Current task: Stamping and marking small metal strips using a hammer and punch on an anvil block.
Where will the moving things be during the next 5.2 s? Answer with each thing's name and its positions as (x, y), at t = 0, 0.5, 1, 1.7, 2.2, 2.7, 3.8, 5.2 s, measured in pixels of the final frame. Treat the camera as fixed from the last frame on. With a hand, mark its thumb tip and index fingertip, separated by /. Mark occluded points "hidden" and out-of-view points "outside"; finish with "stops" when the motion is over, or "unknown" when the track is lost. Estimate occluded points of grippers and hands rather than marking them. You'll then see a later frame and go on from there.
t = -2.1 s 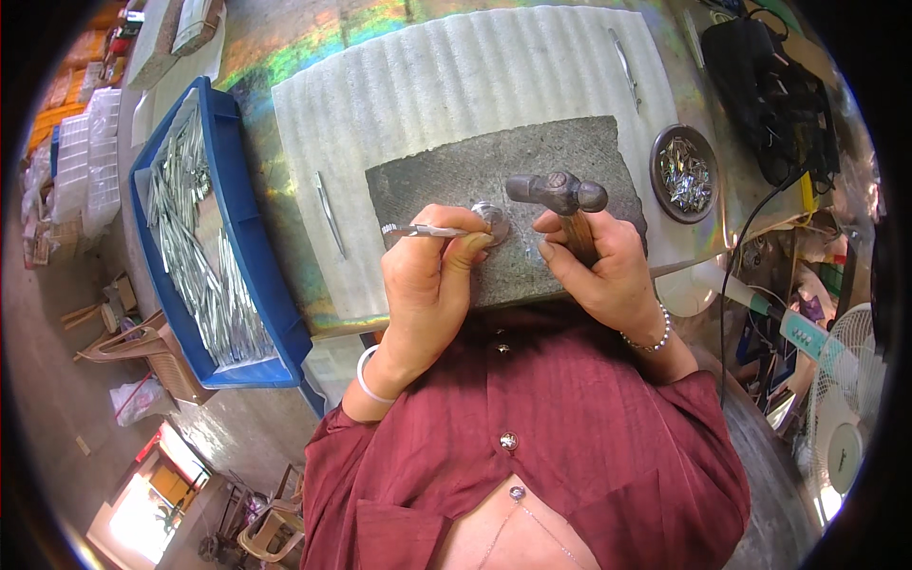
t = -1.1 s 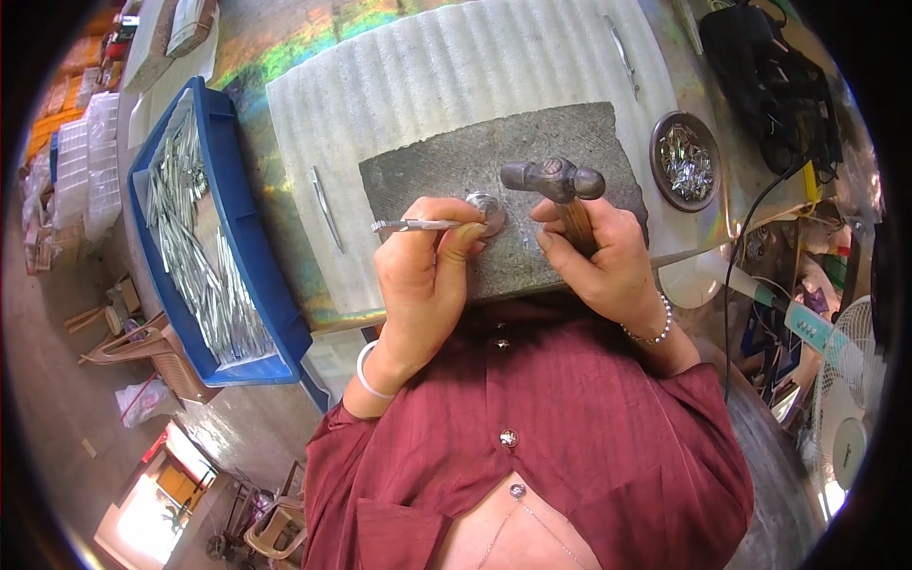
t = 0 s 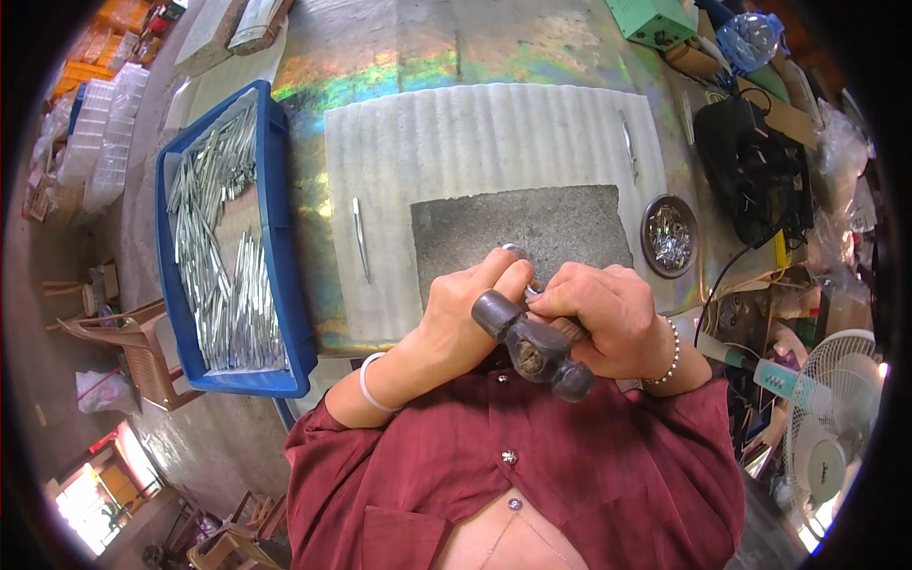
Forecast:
ball-peen hammer with wooden handle: (539, 346) (599, 285) (575, 324) (735, 487) (559, 331) (562, 232) (552, 233) (552, 233)
slim silver metal strip: (530, 292) (535, 288) (536, 289) (539, 291) (528, 292) (440, 234) (480, 275) (537, 281)
slim silver metal strip: (628, 145) (628, 145) (628, 145) (628, 145) (628, 145) (628, 145) (651, 137) (552, 278)
left hand: (520, 295)/(524, 278) (511, 287)/(522, 275) (510, 285)/(522, 275) (510, 285)/(523, 278) (510, 285)/(519, 278) (466, 243)/(486, 263) (483, 269)/(503, 254) (528, 303)/(524, 287)
right hand: (541, 324)/(544, 309) (627, 341)/(625, 276) (630, 353)/(621, 304) (651, 396)/(626, 351) (618, 360)/(617, 311) (603, 278)/(593, 232) (648, 143)/(648, 140) (541, 290)/(548, 276)

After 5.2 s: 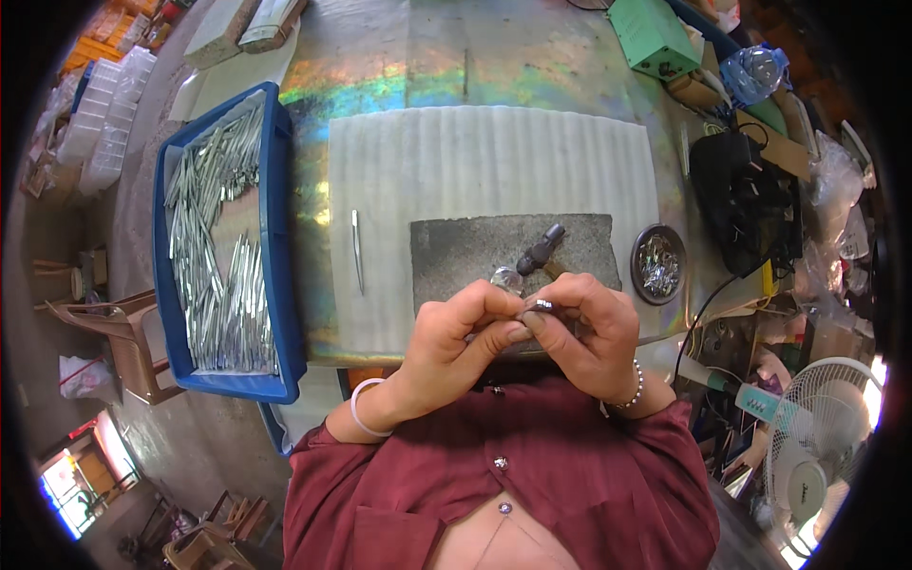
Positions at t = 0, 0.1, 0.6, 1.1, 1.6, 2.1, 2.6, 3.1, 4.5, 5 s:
slim silver metal strip: (530, 306) (528, 308) (530, 310) (528, 312) (520, 338) (533, 349) (545, 359) (560, 348) (511, 346) (451, 280)
slim silver metal strip: (544, 305) (544, 302) (542, 298) (533, 298) (516, 333) (527, 346) (546, 355) (563, 347) (520, 342) (640, 194)
left hand: (520, 326)/(517, 311) (519, 326)/(516, 312) (523, 329)/(521, 312) (524, 334)/(519, 326) (532, 326)/(523, 315) (553, 332)/(538, 324) (564, 342)/(551, 337) (583, 332)/(567, 327) (517, 298)/(512, 327) (451, 274)/(455, 264)
right hand: (534, 315)/(541, 302) (531, 317)/(538, 301) (531, 319)/(541, 303) (530, 317)/(538, 309) (532, 272)/(545, 289) (552, 274)/(557, 296) (566, 290)/(569, 308) (590, 281)/(594, 303) (541, 270)/(545, 294) (639, 151)/(641, 155)

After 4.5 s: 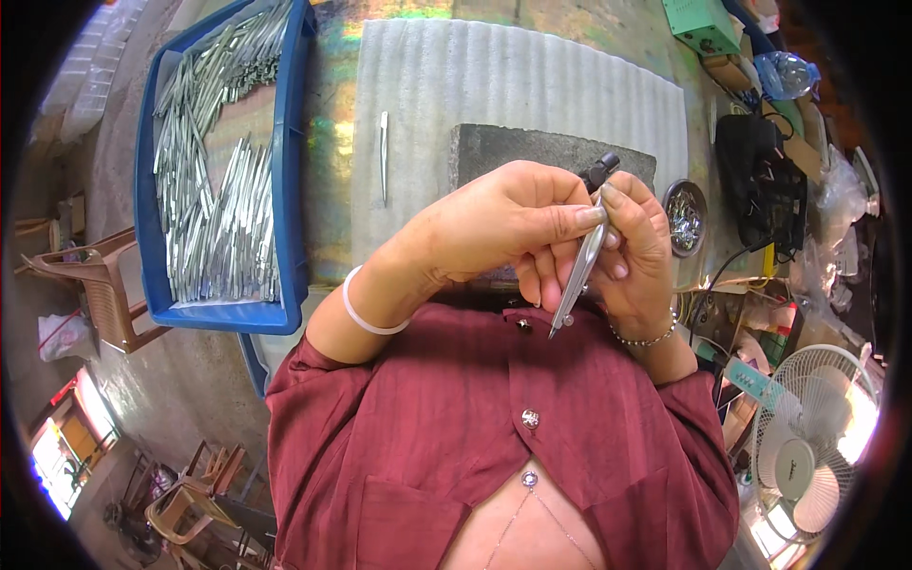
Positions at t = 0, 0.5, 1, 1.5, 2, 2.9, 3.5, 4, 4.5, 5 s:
slim silver metal strip: (580, 265) (525, 182) (587, 202) (532, 266) (531, 230) (552, 177) (574, 160) (552, 159) (513, 165) (500, 175)
slim silver metal strip: (587, 262) (673, 148) (663, 133) stops
left hand: (601, 209)/(585, 243) (526, 174)/(527, 166) (533, 208)/(534, 206) (533, 293)/(531, 284) (532, 262)/(529, 259) (552, 209)/(553, 208) (576, 185)/(563, 186) (553, 199)/(538, 198) (523, 202)/(514, 200) (506, 206)/(517, 208)
right hand: (614, 188)/(617, 214) (679, 108)/(680, 113) (594, 218)/(581, 196) (532, 235)/(524, 235) (529, 208)/(520, 206) (541, 153)/(532, 153) (574, 138)/(562, 138) (550, 151)/(538, 150) (516, 156)/(506, 155) (498, 159)/(496, 165)

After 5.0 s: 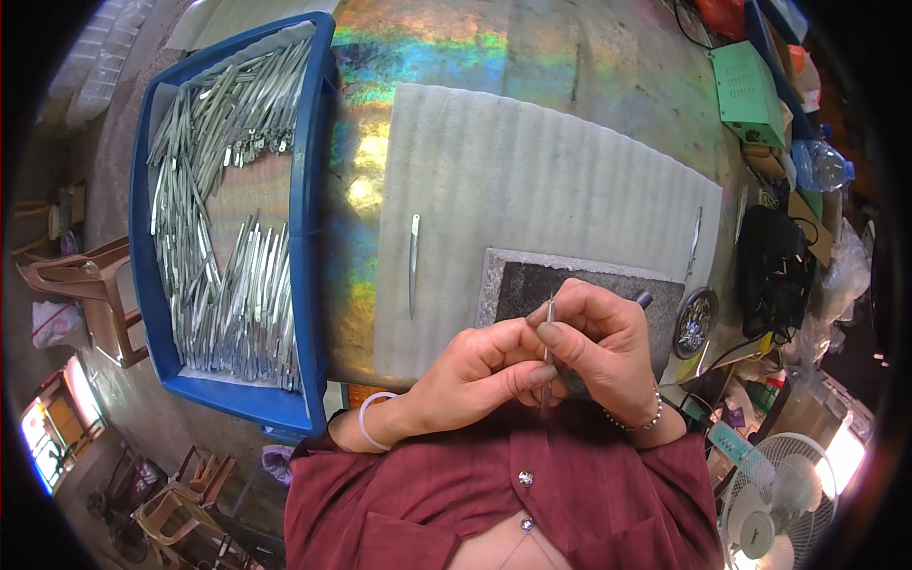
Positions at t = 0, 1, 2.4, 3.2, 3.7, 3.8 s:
slim silver metal strip: (547, 351) (519, 338) (398, 367) (412, 266) stops
left hand: (545, 369)/(553, 363) (528, 361)/(495, 359) (392, 369)/(391, 352) outside unknown
right hand: (547, 328)/(543, 327) (518, 321)/(506, 311) (539, 343)/(528, 310) (513, 426)/(505, 411) (521, 443)/(516, 425) (523, 443)/(517, 427)

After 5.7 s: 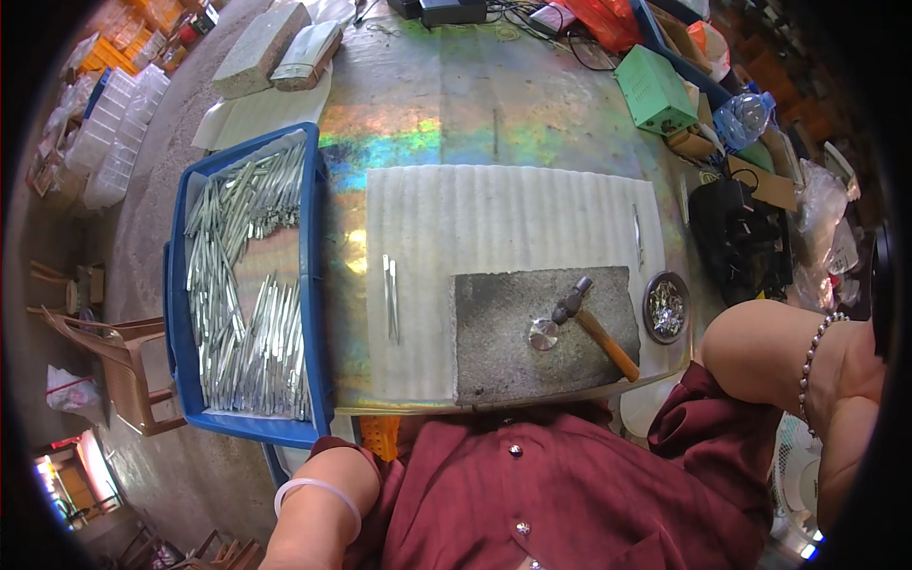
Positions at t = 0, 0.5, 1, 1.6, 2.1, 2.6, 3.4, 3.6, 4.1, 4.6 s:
ball-peen hammer with wooden handle: (590, 322) (590, 322) (590, 322) (590, 322) (590, 322) (590, 322) (614, 320) (674, 305) (671, 292) (693, 289)
slim silver metal strip: hidden hidden hidden hidden hidden hidden (458, 334) (463, 327) (476, 335) (483, 347)

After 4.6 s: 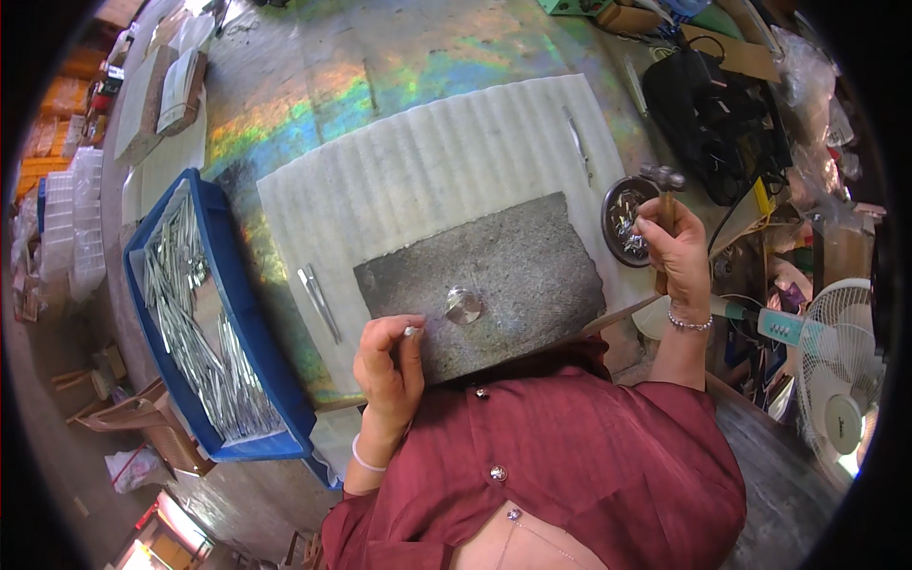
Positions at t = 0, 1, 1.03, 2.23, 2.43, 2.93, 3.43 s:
ball-peen hammer with wooden handle: (664, 197) (518, 262) (519, 262) (475, 289) (496, 273) (551, 254) hidden
slim silver metal strip: (410, 332) (408, 326) (408, 326) (371, 325) (394, 314) (416, 325) (417, 324)
left hand: (416, 330)/(406, 324) (405, 329)/(431, 316) (405, 328)/(432, 316) (388, 331)/(399, 322) (433, 318)/(437, 307) (451, 317)/(457, 309) (452, 316)/(453, 312)
right hand: (643, 219)/(644, 210) (463, 340)/(462, 331) (463, 340)/(462, 331) (481, 321)/(467, 276) (497, 306)/(490, 264) (539, 295)/(526, 260) unknown

